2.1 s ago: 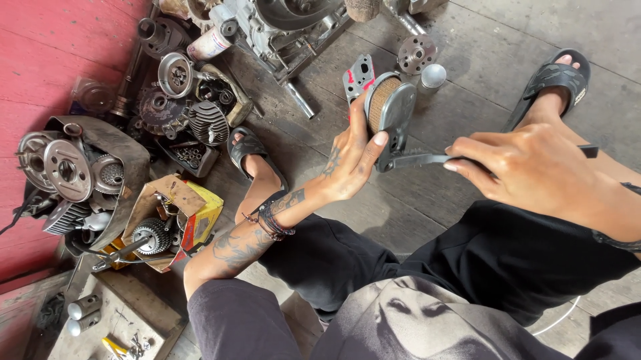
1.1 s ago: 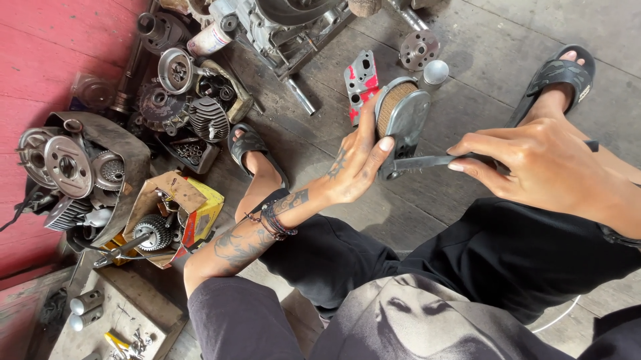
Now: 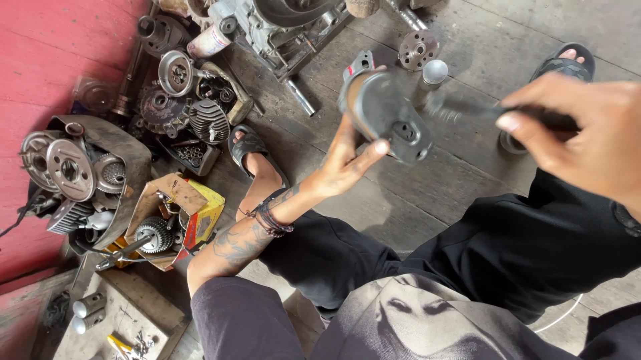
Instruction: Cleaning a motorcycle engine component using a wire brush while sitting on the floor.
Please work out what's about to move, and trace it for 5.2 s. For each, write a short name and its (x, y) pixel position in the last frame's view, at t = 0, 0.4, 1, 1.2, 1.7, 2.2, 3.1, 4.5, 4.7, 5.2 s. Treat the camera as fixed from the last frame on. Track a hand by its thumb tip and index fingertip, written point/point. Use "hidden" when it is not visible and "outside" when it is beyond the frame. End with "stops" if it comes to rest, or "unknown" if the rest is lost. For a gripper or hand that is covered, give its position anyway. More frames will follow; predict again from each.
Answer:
oval metal air filter: (387, 114) (388, 142) (453, 163) (437, 175) (396, 142) (405, 146) (413, 150) (382, 151) stops
black-handled wire brush: (511, 114) (492, 116) (541, 98) (513, 113) (520, 176) (520, 180) (517, 193) (529, 195) (524, 197) (530, 192)
left hand: (395, 151)/(374, 81) (400, 179)/(386, 101) (395, 210)/(437, 131) (422, 223)/(451, 144) (412, 185)/(362, 77) (421, 193)/(372, 80) (420, 205)/(403, 100) (384, 140)/(374, 95) (382, 142)/(375, 97) (367, 161)/(374, 95)
right hand: (506, 121)/(505, 107) (463, 137)/(455, 111) (497, 128)/(485, 100) (474, 135)/(465, 111) (536, 171)/(496, 165) (538, 193)/(506, 181) (521, 198)/(490, 194) (544, 215)/(514, 198) (533, 211)/(507, 199) (541, 211)/(514, 193)

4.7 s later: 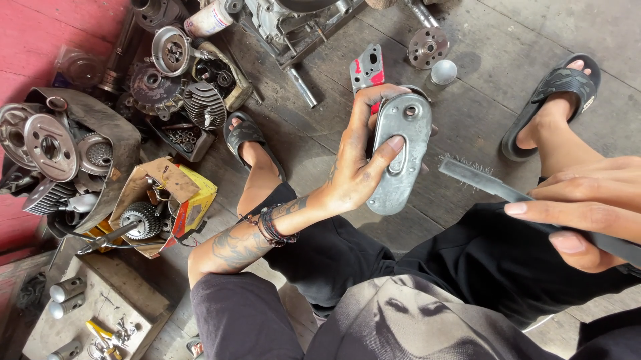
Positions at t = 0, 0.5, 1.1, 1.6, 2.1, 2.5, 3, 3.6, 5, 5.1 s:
oval metal air filter: (400, 152) (396, 153) (393, 151) (405, 143) (417, 169) (451, 192) (459, 193) (460, 194) (417, 175) (417, 173)
black-handled wire brush: (541, 209) (547, 204) (546, 193) (566, 141) (621, 115) (586, 108) (546, 117) (548, 126) (506, 146) (502, 139)
left hand: (400, 141)/(398, 93) (381, 161)/(396, 91) (379, 168)/(392, 90) (413, 166)/(388, 80) (382, 155)/(442, 128) (432, 179)/(444, 123) (443, 180)/(466, 130) (444, 182)/(465, 133) (393, 161)/(410, 113) (395, 161)/(410, 114)
right hand: (550, 224)/(523, 210) (557, 224)/(529, 204) (561, 210)/(532, 195) (527, 157)/(556, 117) (620, 132)/(636, 97) (578, 123)/(616, 39) (532, 132)/(573, 92) (546, 120)/(546, 114) (526, 152)/(518, 129) (523, 143)/(507, 125)

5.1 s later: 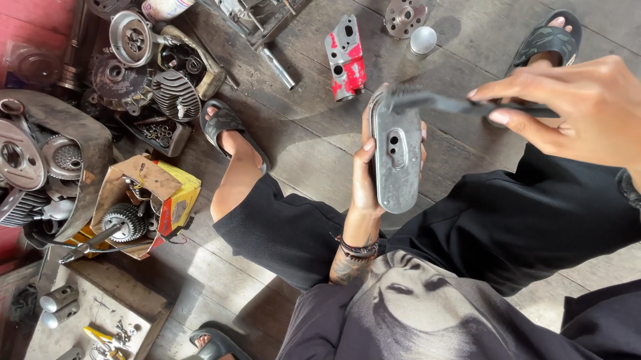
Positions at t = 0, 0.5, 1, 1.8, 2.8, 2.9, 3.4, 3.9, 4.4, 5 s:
oval metal air filter: (397, 151) (407, 156) (412, 157) (406, 151) (399, 151) (400, 153) (401, 154) (419, 166) stops
black-handled wire brush: (481, 107) (487, 126) (495, 120) (475, 189) (490, 162) (485, 190) (500, 131) (509, 121) (497, 143) (485, 163)
left hand: (372, 140)/(385, 89) (380, 146)/(397, 91) (382, 143)/(405, 92) (372, 127)/(401, 83) (376, 123)/(399, 84) (376, 123)/(401, 85) (383, 127)/(403, 85) (389, 137)/(426, 100) (396, 134)/(433, 101) (399, 135)/(429, 105)
right hand: (502, 109)/(485, 91) (499, 123)/(501, 109) (504, 117)/(494, 108) (477, 179)/(464, 175) (483, 163)/(474, 160) (482, 183)/(468, 180) (496, 138)/(488, 131) (484, 147)/(503, 140) (464, 173)/(485, 159) (461, 188)/(479, 173)

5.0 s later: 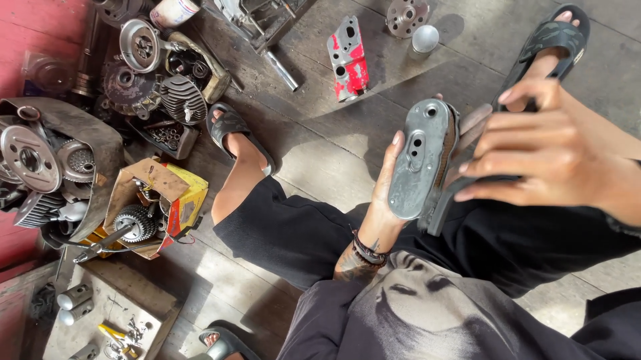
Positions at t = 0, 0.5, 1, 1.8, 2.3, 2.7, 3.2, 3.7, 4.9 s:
oval metal air filter: (423, 158) (418, 152) (391, 142) (391, 143) (411, 143) (413, 142) (421, 142) (424, 143) (411, 140)
black-handled wire brush: (491, 158) (510, 113) (480, 136) (482, 135) (502, 125) (493, 150) (506, 128) (516, 122) (495, 137)
left hand: (402, 130)/(433, 99) (396, 125)/(434, 91) (360, 127)/(397, 99) (362, 126)/(387, 98) (398, 131)/(385, 90) (403, 131)/(394, 90) (418, 146)/(400, 93) (423, 151)/(406, 92) (409, 142)/(389, 89)
right hand: (466, 184)/(484, 168) (467, 157)/(489, 140) (453, 160)/(478, 148) (453, 155)/(478, 141) (462, 165)/(487, 148) (468, 176)/(490, 156) (472, 159)/(498, 143) (476, 150)/(502, 135) (469, 174)/(490, 152)

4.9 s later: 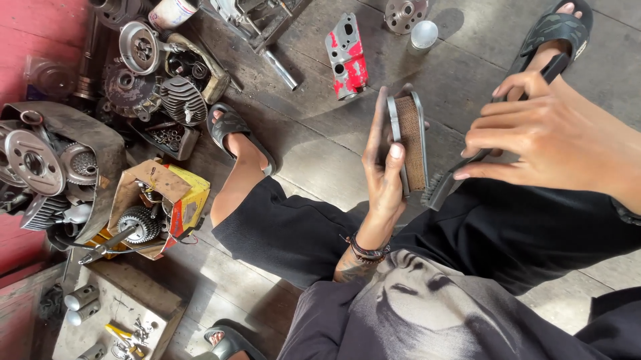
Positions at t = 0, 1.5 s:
oval metal air filter: (408, 142) (418, 156)
black-handled wire brush: (491, 138) (510, 93)
left hand: (405, 144)/(385, 92) (387, 136)/(420, 118)
right hand: (466, 175)/(486, 153) (479, 112)/(506, 105)

